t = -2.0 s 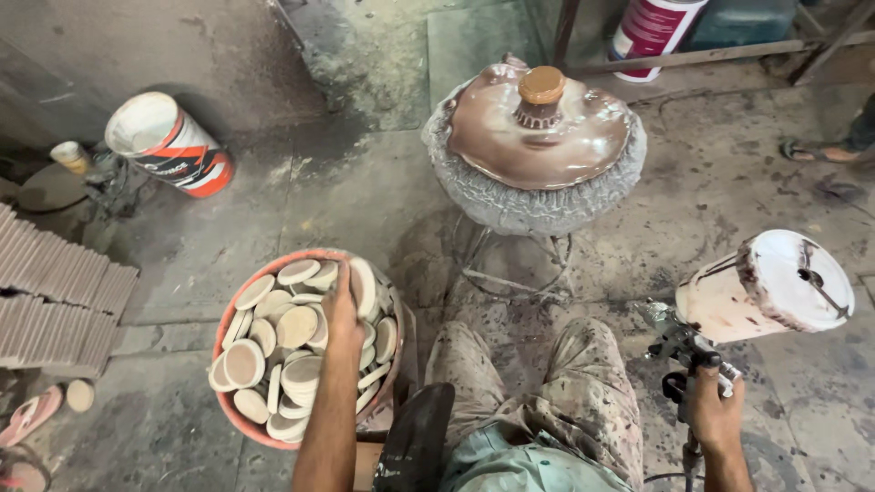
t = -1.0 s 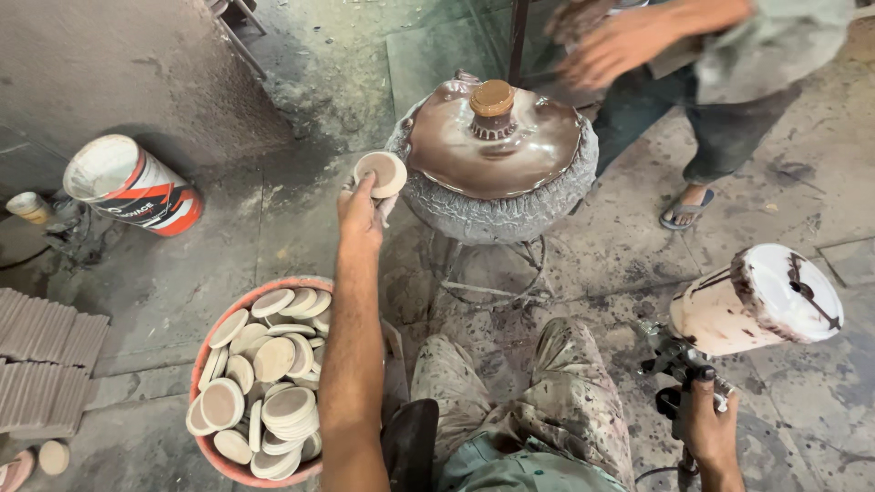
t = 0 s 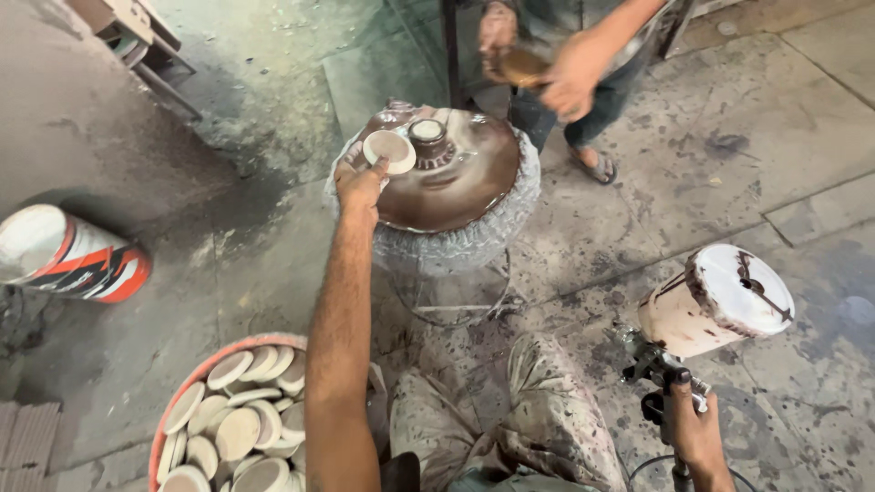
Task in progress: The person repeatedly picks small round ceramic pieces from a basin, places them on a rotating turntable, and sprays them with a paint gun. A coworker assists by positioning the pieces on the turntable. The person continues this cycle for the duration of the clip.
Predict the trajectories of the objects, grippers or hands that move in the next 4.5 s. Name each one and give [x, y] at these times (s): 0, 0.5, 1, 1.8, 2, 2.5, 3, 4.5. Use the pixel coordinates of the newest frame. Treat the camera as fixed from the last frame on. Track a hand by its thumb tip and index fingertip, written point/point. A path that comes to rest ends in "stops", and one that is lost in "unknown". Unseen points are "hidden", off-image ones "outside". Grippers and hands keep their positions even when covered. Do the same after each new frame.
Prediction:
paint spray gun with white cup: [684, 325] [704, 309] [715, 176] [650, 198] [670, 217] [712, 257] [702, 224] [657, 285]
paint-coated turntable: [437, 183] [437, 183] [431, 188] [413, 207] [416, 208] [427, 215] [426, 205] [421, 209]
small round ceramic disc: [390, 152] [426, 118] [433, 165] stops
left hand: [387, 156]/[365, 141] [416, 134]/[392, 125] [352, 208]/[336, 199] [464, 312]/[453, 279] [427, 300]/[417, 274] [377, 276]/[353, 247] [433, 321]/[429, 284] [303, 423]/[285, 400]
right hand: [681, 379]/[672, 394] [695, 363]/[686, 382] [711, 234]/[667, 253] [654, 260]/[625, 272] [673, 278]/[653, 276] [709, 314]/[683, 307] [694, 285]/[661, 288] [660, 342]/[656, 366]

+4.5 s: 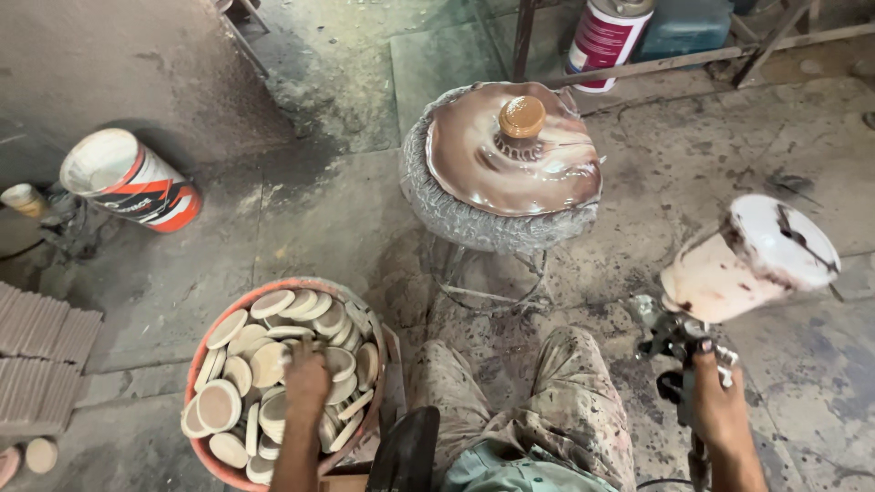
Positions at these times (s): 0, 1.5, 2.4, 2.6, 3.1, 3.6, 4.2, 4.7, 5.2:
paint spray gun with white cup: [711, 294] [712, 327] [710, 349] [713, 353] [726, 354] [777, 236] [761, 185] [738, 176] [770, 215]
paint-coated turntable: [503, 164] [503, 164] [503, 164] [503, 164] [503, 164] [499, 167] [493, 167] [488, 174] [489, 178]
small round ceramic disc: hidden [368, 206] [453, 148] [474, 141] [522, 124] [507, 142] stops
left hand: [332, 366]/[319, 342] [361, 214]/[361, 205] [432, 168]/[409, 141] [450, 163]/[427, 133] [495, 142]/[479, 125] [404, 164]/[392, 176] [481, 243]/[472, 232] [454, 255]/[442, 216] [519, 286]/[514, 240]
right hand: [704, 350]/[695, 374] [703, 379]/[682, 399] [696, 402]/[682, 420] [696, 405]/[679, 425] [709, 409]/[696, 424] [760, 290]/[712, 307] [743, 245]/[707, 271] [727, 239]/[698, 248] [752, 277]/[712, 286]

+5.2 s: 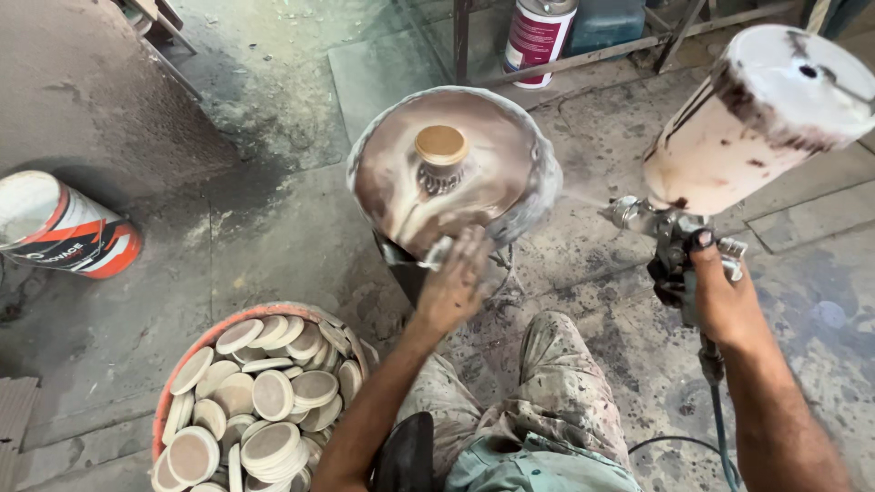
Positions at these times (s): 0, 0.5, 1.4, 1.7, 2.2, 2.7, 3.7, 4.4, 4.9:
paint spray gun with white cup: [708, 180] [692, 204] [717, 159] [654, 256] [641, 278] [634, 283] [671, 320] [681, 316] [673, 317]
small round ceramic disc: hidden hidden hidden hidden hidden [268, 306] [415, 184] [413, 174] [406, 166]
left hand: [489, 280]/[478, 236] [414, 262]/[392, 227] [417, 352]/[397, 329] [356, 402]/[336, 386] [305, 378]/[255, 371] [267, 297]/[252, 298] [355, 211]/[329, 191] [364, 209]/[339, 197] [364, 208]/[343, 198]
right hand: [702, 239]/[667, 253] [689, 258]/[667, 263] [715, 202]/[701, 223] [662, 255]/[655, 275] [646, 325]/[639, 345] [637, 334]/[629, 345] [666, 371]/[659, 381] [677, 368]/[670, 380] [670, 366]/[658, 382]

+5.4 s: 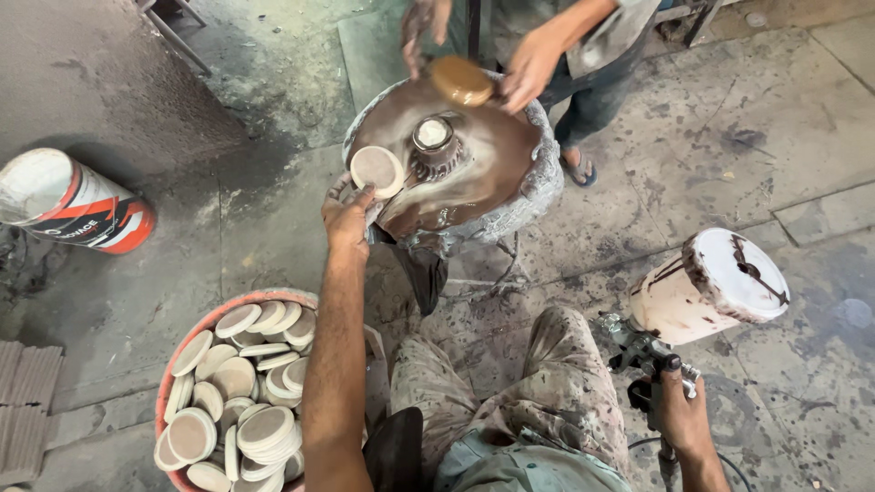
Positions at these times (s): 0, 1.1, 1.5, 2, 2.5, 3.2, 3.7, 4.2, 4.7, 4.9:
paint spray gun with white cup: [678, 314] [733, 227] [728, 224] [702, 219] [727, 176] [693, 130] [697, 81] [668, 116] [642, 269] [661, 285]
paint-coated turntable: [451, 161] [453, 162] [453, 167] [454, 167] [456, 156] [462, 151] stops
small round ceramic disc: [377, 171] [438, 100] stops
left hand: [372, 187]/[353, 175] [356, 161]/[349, 162] [381, 214]/[368, 210] [487, 282]/[473, 247] [460, 261]/[427, 219] [468, 264]/[453, 221] [516, 276]/[503, 224] [381, 346]/[365, 325] [379, 327]/[363, 317] [354, 314]/[343, 309]
right hand: [671, 363]/[654, 378] [721, 282]/[681, 295] [713, 274]/[688, 280] [690, 270]/[666, 274] [710, 234]/[674, 248] [691, 194]/[651, 214] [701, 140]/[666, 163] [673, 184]/[660, 206] [646, 325]/[635, 340] [663, 341]/[653, 354]

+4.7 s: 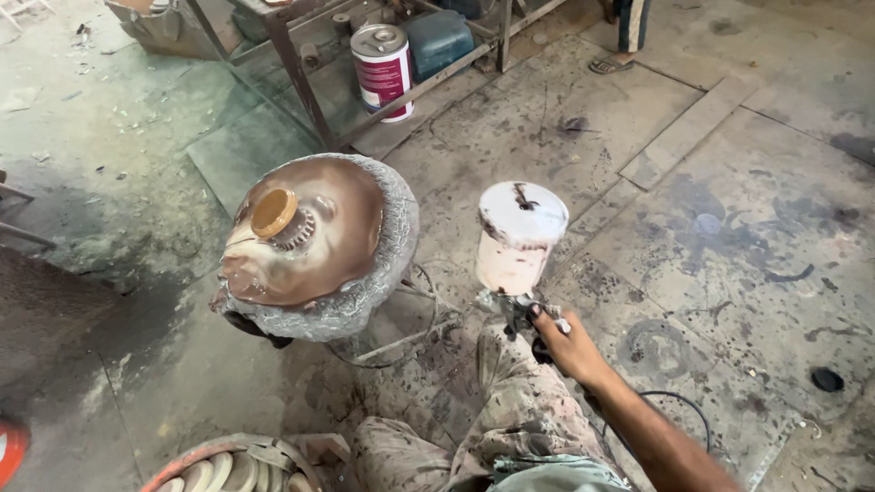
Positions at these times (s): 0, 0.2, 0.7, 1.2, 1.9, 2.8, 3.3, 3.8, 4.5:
paint spray gun with white cup: [515, 271] [538, 276] [547, 276] [485, 358] [552, 282] [565, 277] [576, 248] [513, 152] [552, 206]
small round ceramic disc: hidden hidden [262, 333] [243, 347] [239, 260] [256, 238] [283, 206] stops
left hand: [322, 430]/[304, 428] [291, 430]/[278, 431] [284, 333]/[243, 331] [228, 326]/[239, 324] [244, 271]/[220, 264] [256, 248]/[236, 241] [271, 240]/[245, 239] [313, 308]/[274, 302] [381, 317]/[368, 302]
right hand: [538, 315]/[538, 331] [559, 321]/[559, 335] [553, 335]/[556, 334] [508, 404]/[494, 362] [551, 351]/[546, 333] [561, 343]/[563, 333] [568, 308]/[568, 300] [528, 199]/[526, 217] [565, 255]/[560, 268]

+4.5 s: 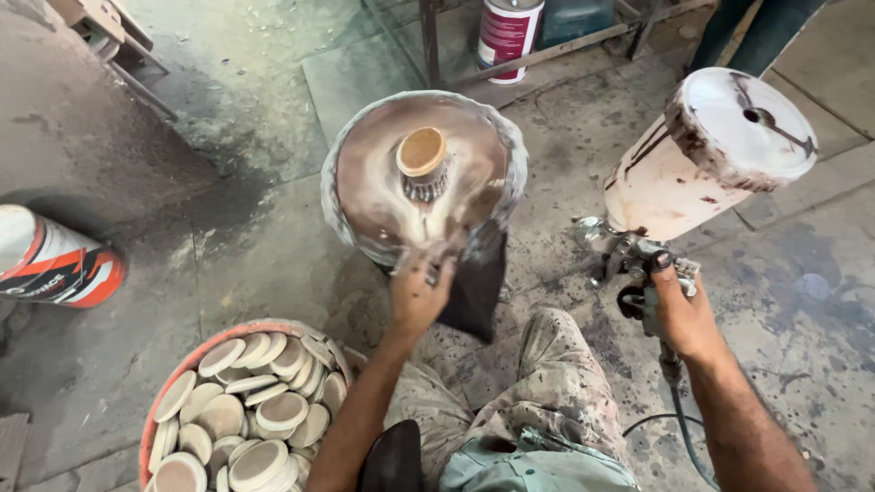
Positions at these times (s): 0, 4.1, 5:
paint spray gun with white cup: [666, 205] [646, 264] [690, 281]
paint-coated turntable: [425, 180] [429, 161] [429, 161]
small round ceramic disc: hidden [228, 233] [338, 145]
left hand: [450, 263]/[442, 245] [229, 231]/[214, 218] [344, 152]/[312, 136]
right hand: [662, 260]/[649, 272] [651, 275]/[639, 281] [680, 321]/[669, 324]

